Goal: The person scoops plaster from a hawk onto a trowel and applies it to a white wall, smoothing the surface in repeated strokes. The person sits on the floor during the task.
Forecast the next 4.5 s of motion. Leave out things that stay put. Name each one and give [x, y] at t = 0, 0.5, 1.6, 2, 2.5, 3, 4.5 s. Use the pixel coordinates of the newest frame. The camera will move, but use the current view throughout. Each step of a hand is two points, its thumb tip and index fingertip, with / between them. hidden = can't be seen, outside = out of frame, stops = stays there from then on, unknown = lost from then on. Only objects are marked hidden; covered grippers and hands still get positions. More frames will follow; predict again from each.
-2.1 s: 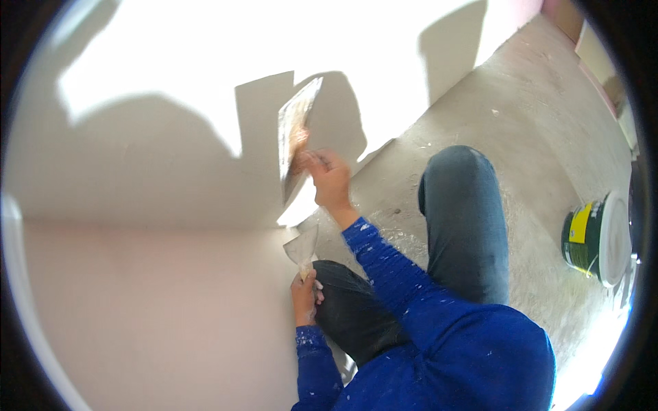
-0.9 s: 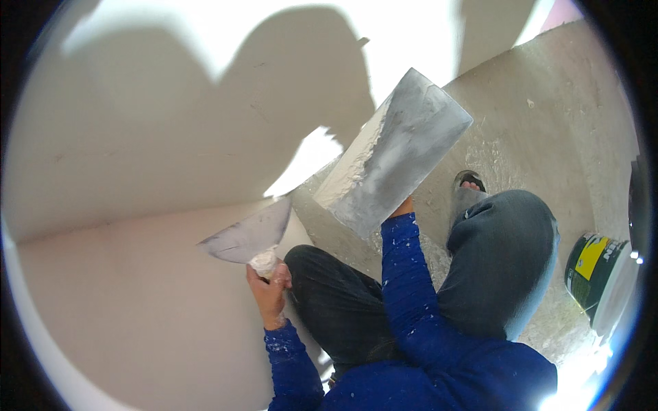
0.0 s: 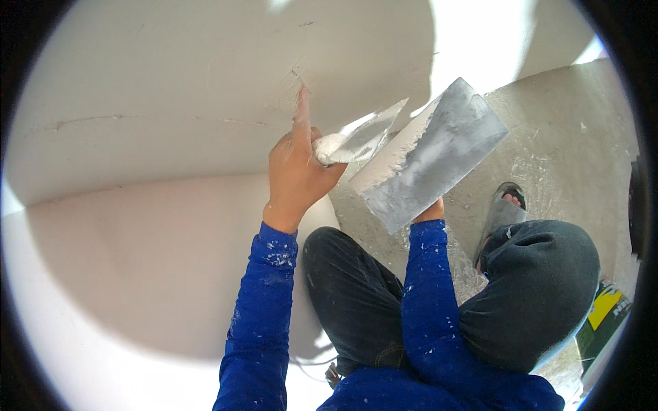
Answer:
wide putty knife: [358, 140] [351, 120] [349, 115] [350, 113] [339, 134] [332, 110] [345, 256]
left hand: [338, 152]/[300, 88] [337, 142]/[295, 82] [334, 137]/[285, 75] [331, 131]/[288, 72] [329, 137]/[306, 114] [315, 119]/[290, 71] [372, 273]/[373, 269]

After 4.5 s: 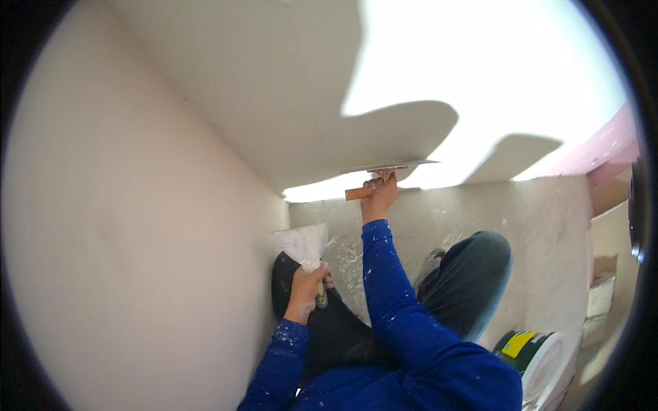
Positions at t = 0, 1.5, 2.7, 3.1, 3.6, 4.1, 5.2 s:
rectangular steel plastering trowel: [387, 169] [391, 155] [391, 126] [369, 170] [389, 93] hidden [353, 165]
wide putty knife: [306, 250] [354, 254] [342, 253] [332, 251] hidden hidden [297, 226]
left hand: [327, 267]/[326, 266] [366, 271]/[366, 274] [355, 263]/[358, 263] [347, 271]/[352, 274] [356, 259]/[360, 262] [352, 258]/[353, 261] [307, 246]/[304, 245]
right hand: [393, 172]/[384, 170] [389, 165]/[382, 160] [410, 127]/[390, 129] [381, 170]/[367, 175] [392, 102]/[380, 110] unknown

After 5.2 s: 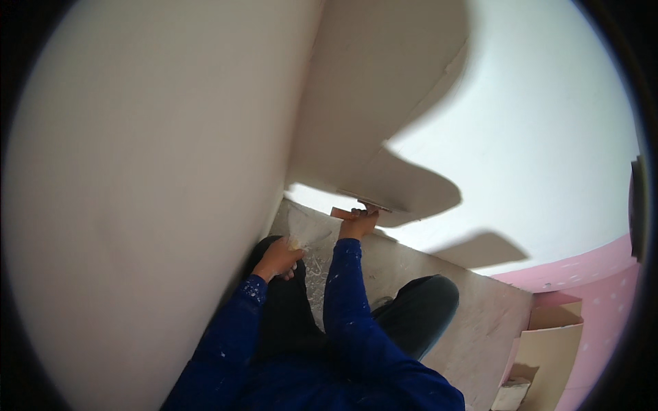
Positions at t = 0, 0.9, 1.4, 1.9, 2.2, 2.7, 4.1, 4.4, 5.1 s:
rectangular steel plastering trowel: [368, 203] outside [487, 248] [464, 261] [394, 243] [323, 231] [473, 224] [407, 210] [360, 192]
wide putty knife: [302, 230] [314, 226] [352, 235] [412, 263] [386, 247] [292, 311] [343, 277] [311, 252] [303, 290]
left hand: [304, 252]/[298, 249] [310, 249]/[303, 247] [329, 241]/[328, 253] [400, 282]/[393, 280] [378, 274]/[366, 269] [327, 355]/[294, 332] [311, 312]/[307, 286] [290, 301]/[270, 275] [294, 332]/[263, 308]
right hand: [377, 210]/[370, 200] outside [502, 233]/[493, 221] [455, 255]/[445, 254] [381, 247]/[373, 254] [338, 245]/[326, 255] [417, 243]/[423, 237] [397, 252]/[399, 243] [352, 217]/[359, 212]

